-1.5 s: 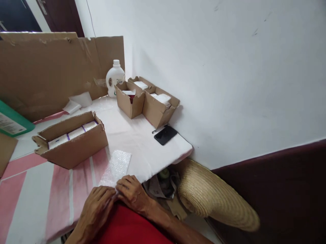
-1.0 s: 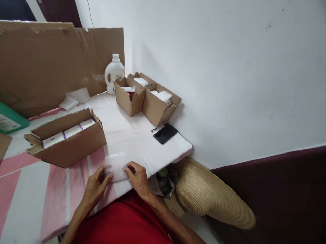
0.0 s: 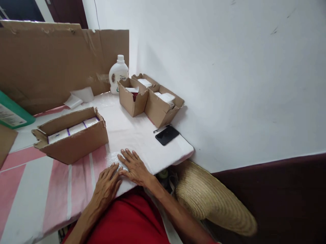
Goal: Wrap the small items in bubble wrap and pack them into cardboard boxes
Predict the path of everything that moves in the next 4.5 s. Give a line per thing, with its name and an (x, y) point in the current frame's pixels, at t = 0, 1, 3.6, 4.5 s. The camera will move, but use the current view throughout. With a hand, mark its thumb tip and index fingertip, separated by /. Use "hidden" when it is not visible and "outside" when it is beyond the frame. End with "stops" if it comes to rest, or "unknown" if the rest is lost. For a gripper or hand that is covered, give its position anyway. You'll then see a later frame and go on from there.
small bubble wrap sheet: (118, 167) (68, 110) (147, 104) (147, 104)
cardboard box of white and purple packs: (72, 137) (72, 140) (148, 127) (143, 110)
left hand: (118, 179)/(122, 170) (61, 146)/(61, 138) (132, 119)/(129, 111) (135, 122)/(130, 116)
right hand: (118, 174)/(118, 156) (64, 118)/(65, 121) unknown

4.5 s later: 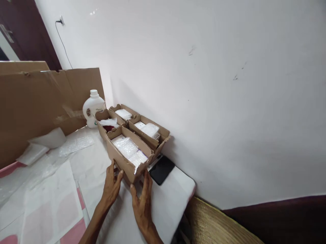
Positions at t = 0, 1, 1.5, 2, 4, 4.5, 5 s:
cardboard box of white and purple packs: (128, 154) (134, 150) (135, 153) (131, 154) stops
wide bubble wrap sheet: (77, 142) (77, 142) (77, 142) (77, 142) (52, 162) (92, 118) (147, 230)
left hand: (121, 170)/(113, 159) (107, 141)/(99, 137) (115, 146)/(113, 141) outside unknown
right hand: (133, 184)/(145, 171) (137, 185)/(147, 173) (138, 185)/(148, 173) outside (35, 148)/(37, 154) (79, 119)/(86, 122) outside

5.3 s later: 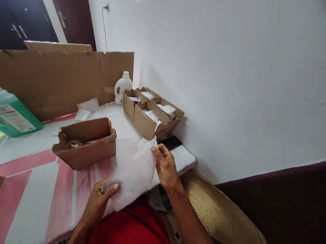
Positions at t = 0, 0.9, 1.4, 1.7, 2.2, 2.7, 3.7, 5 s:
wide bubble wrap sheet: (132, 173) (102, 184) (96, 195) (101, 194) (100, 187) (97, 191) (104, 187) (103, 186)
left hand: (118, 183)/(123, 180) (96, 198)/(82, 207) (74, 194)/(76, 204) (73, 178)/(69, 189) (97, 201)/(96, 183) (95, 197)/(85, 179) (101, 183)/(99, 168) (77, 204)/(78, 202)
right hand: (151, 148)/(157, 153) (126, 171)/(126, 160) (110, 182)/(108, 185) (113, 199)/(113, 200) (77, 210)/(81, 182) (105, 184)/(108, 164) (105, 184)/(104, 165) (130, 175)/(131, 180)

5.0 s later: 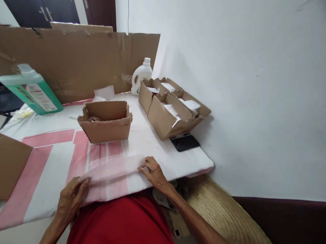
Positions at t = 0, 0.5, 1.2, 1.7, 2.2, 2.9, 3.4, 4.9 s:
wide bubble wrap sheet: (112, 171) (114, 166) (113, 154) (111, 165) (112, 170) (117, 171) (116, 172) (137, 171)
left hand: (88, 183)/(89, 181) (90, 171)/(88, 171) (92, 157)/(82, 146) (90, 173)/(83, 164) (90, 177)/(82, 166) (107, 188)/(107, 174) (107, 183)/(113, 179) (134, 174)/(139, 163)
right hand: (139, 166)/(140, 171) (140, 164)/(140, 167) (142, 146)/(145, 151) (139, 162)/(141, 166) (142, 164)/(141, 161) (128, 178)/(132, 157) (122, 180)/(123, 161) (134, 172)/(138, 160)

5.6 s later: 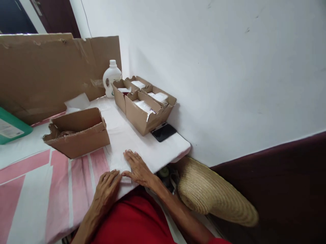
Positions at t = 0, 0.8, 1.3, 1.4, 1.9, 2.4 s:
wide bubble wrap sheet: (119, 169) (128, 170) (127, 170) (125, 168) (92, 108) (76, 134)
left hand: (115, 182)/(123, 175) (125, 173)/(127, 161) (125, 177)/(126, 164) (123, 175)/(127, 164) (75, 147)/(61, 132) (78, 159)/(76, 149)
right hand: (121, 174)/(123, 155) (132, 163)/(132, 165) (135, 174)/(128, 165) (135, 171)/(127, 165) (97, 110)/(94, 110) (84, 133)/(84, 134)

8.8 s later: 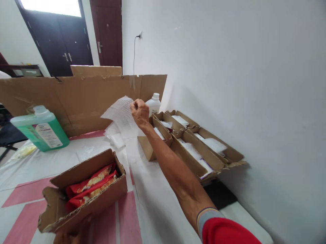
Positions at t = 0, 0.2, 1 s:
long cardboard box of red and gold packets: hidden (96, 182) (115, 182)
long bubble wrap sheet: (121, 117) (141, 122) outside
right hand: (132, 104)/(133, 107) (156, 102)/(158, 111) (207, 220)/(199, 214)

